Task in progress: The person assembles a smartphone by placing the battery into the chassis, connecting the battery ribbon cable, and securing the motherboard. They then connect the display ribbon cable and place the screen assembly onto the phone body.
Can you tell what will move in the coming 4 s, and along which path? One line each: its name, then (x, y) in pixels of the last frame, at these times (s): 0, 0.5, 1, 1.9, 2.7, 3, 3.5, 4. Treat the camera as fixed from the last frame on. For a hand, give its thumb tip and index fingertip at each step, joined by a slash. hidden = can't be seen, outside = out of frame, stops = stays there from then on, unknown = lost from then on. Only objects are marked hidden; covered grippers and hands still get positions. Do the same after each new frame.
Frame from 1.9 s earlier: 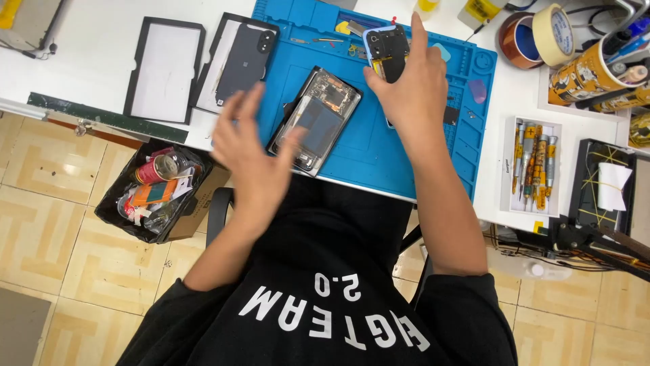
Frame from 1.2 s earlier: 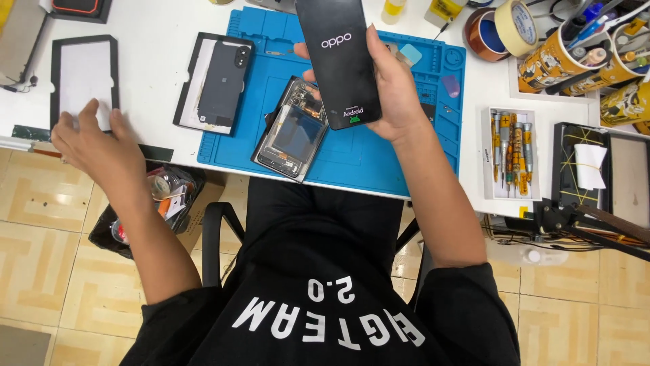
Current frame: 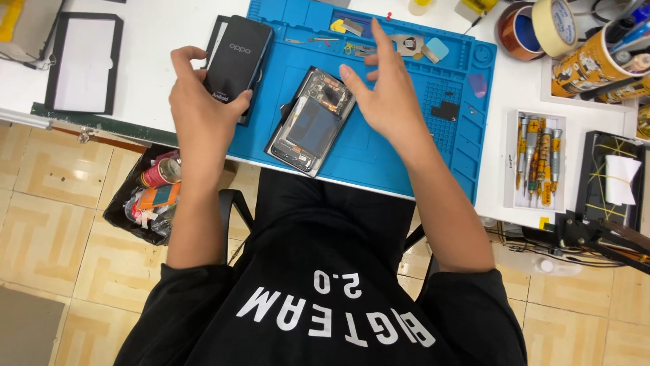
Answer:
OPPO smartphone: (238, 59) (234, 67) (198, 66) (130, 65) (206, 62) (246, 61) (310, 49) (309, 53)
black box tray holding a dark phone: (225, 69) (229, 72) (190, 70) (143, 74) stops
left hand: (250, 93)/(205, 59) (265, 97)/(210, 60) (215, 100)/(153, 53) (144, 85)/(105, 64) unknown
right hand: (343, 68)/(377, 21) (340, 75)/(366, 32) (321, 115)/(336, 71) (316, 114)/(328, 70) (294, 80)/(291, 57) (301, 88)/(289, 61) (325, 69)/(316, 56) (320, 72)/(313, 57)

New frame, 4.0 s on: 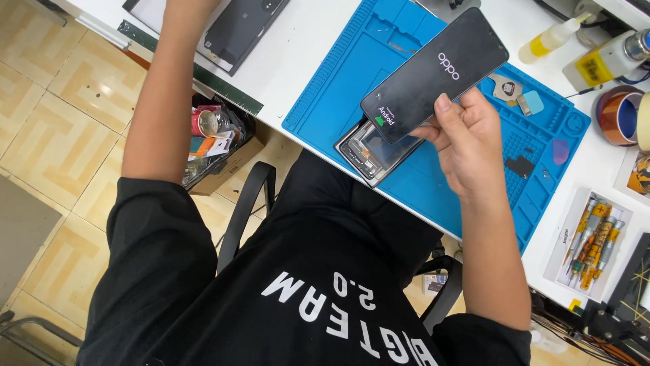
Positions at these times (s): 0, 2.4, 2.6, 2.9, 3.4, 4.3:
OPPO smartphone: (435, 75) (512, 64) (510, 63) (500, 66) (449, 72) (240, 17)
clear plastic cover: (376, 148) (376, 148) (376, 148) (376, 148) (376, 148) (396, 135)
left hand: (228, 9)/outside outside (375, 20)/(371, 21) (382, 22)/(379, 20) (437, 125)/(449, 50) (257, 51)/(243, 10)
right hand: (441, 99)/(434, 80) (532, 89)/(522, 66) (525, 89)/(517, 65) (522, 91)/(514, 68) (448, 100)/(447, 73) (400, 142)/(435, 102)

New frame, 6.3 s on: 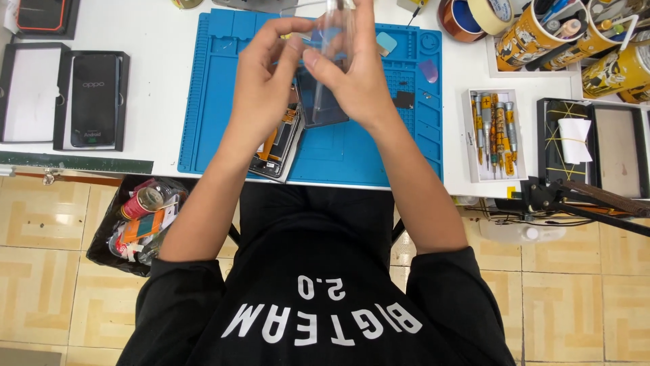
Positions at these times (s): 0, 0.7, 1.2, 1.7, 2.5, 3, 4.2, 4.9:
clear plastic cover: (329, 61) (280, 84) (138, 281) (75, 243) hidden hidden hidden hidden
black phone battery: (324, 96) (269, 106) (83, 280) outside (225, 212) (266, 212) (268, 211) (338, 150)
blue protective film: (324, 96) (252, 112) outside outside (205, 215) (254, 214) (251, 227) (124, 243)
left hand: (300, 39)/(312, 28) (284, 101)/(259, 92) (78, 297)/(46, 254) outside (206, 197)/(200, 191) (245, 192)/(242, 189) (244, 234)/(247, 239) (115, 248)/(111, 248)
right hand: (306, 51)/outside (300, 65)/(316, 2) (187, 252)/(182, 181) (93, 248)/(123, 213) (241, 207)/(204, 199) (285, 218)/(258, 192) (288, 208)/(248, 190) (356, 128)/(338, 145)

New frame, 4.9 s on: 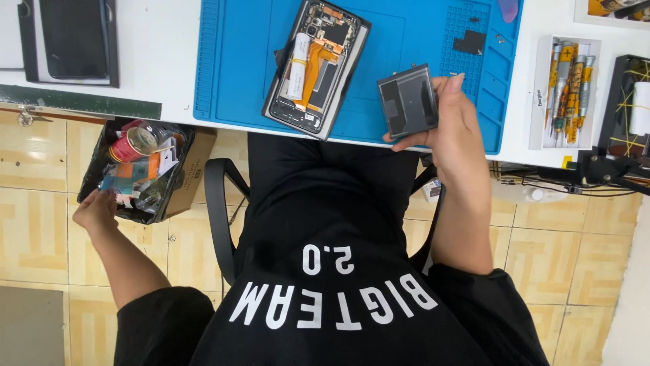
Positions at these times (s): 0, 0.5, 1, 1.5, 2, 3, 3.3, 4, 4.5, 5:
black phone battery: (409, 102) (407, 31) stops
blue protective film: (118, 186) (127, 168) stops
white paper roll with rubber band: (299, 66) (299, 66) (298, 67) (217, 35) stops
open phone chassis with orange ribbon cables: (316, 67) (316, 67) (316, 67) (315, 67) (310, 56) (291, 43) (354, 22) (378, 91) (366, 83) (364, 93)
black box tray with phone parts: (318, 69) (318, 69) (318, 69) (318, 69) (318, 69) (311, 75) (310, 67) (238, 36) (272, 31) (269, 35)
left hand: (109, 192)/(104, 191) (214, 173)/(201, 208) (302, 82)/(287, 62) (316, 117)/(278, 71) (318, 120)/(285, 79) (314, 122)/(278, 80) (316, 134)/(293, 110) (259, 91)/(237, 91) (284, 78)/(264, 76) (340, 108)/(326, 52)
right hand: (458, 77)/(410, 95) (420, 2)/outside (369, 48)/(376, 50) (334, 54)/(340, 37) (334, 55)/(351, 27) (304, 30)/(312, 38) outside (387, 77)/(390, 51) (357, 119)/(390, 44) (370, 123)/(364, 41)

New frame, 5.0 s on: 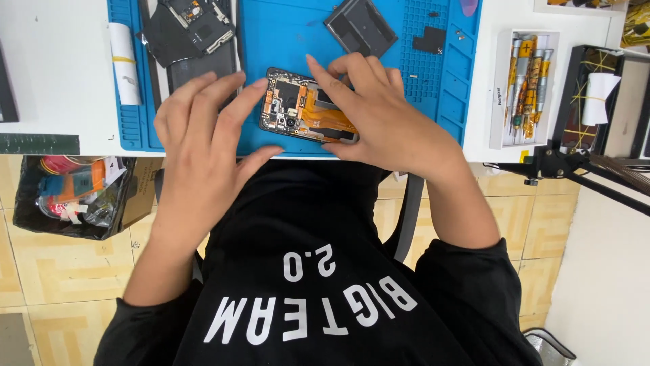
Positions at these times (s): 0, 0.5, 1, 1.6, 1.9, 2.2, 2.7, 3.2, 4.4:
black phone battery: (361, 27) (361, 27) (361, 30) (389, 37) (403, 49) (405, 54) (362, 88) (353, 96) (357, 99)
left hand: (287, 144)/(261, 87) (261, 119)/(225, 68) (300, 135)/(295, 95) (316, 131)/(308, 103) (326, 135)/(319, 114) (335, 128)/(333, 113) (365, 180)/(321, 87) (345, 178)/(316, 120) (333, 144)/(336, 143)
right hand: (326, 144)/(309, 61) (325, 145)/(317, 59) (354, 42)/(382, 5) (390, 34)/outside (456, 30)/(387, 19) (451, 53)/(396, 28) (346, 151)/(380, 53) (336, 134)/(357, 63) (338, 130)/(358, 63)

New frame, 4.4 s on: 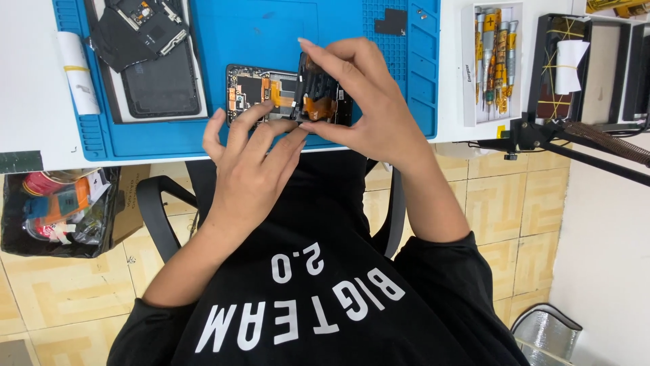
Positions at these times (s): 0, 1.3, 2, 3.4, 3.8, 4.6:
black phone battery: (321, 87) (309, 87) (306, 97) (293, 104) stops
left hand: (298, 135)/(300, 133) (295, 135)/(300, 132) (293, 137)/(297, 136) (291, 138)/(288, 138) (266, 104)/(252, 74) (276, 72)/(276, 72)
right hand: (300, 119)/(306, 48) (301, 118)/(294, 41) (306, 114)/(285, 54) (295, 122)/(269, 71) (297, 124)/(281, 74) (297, 122)/(287, 92)

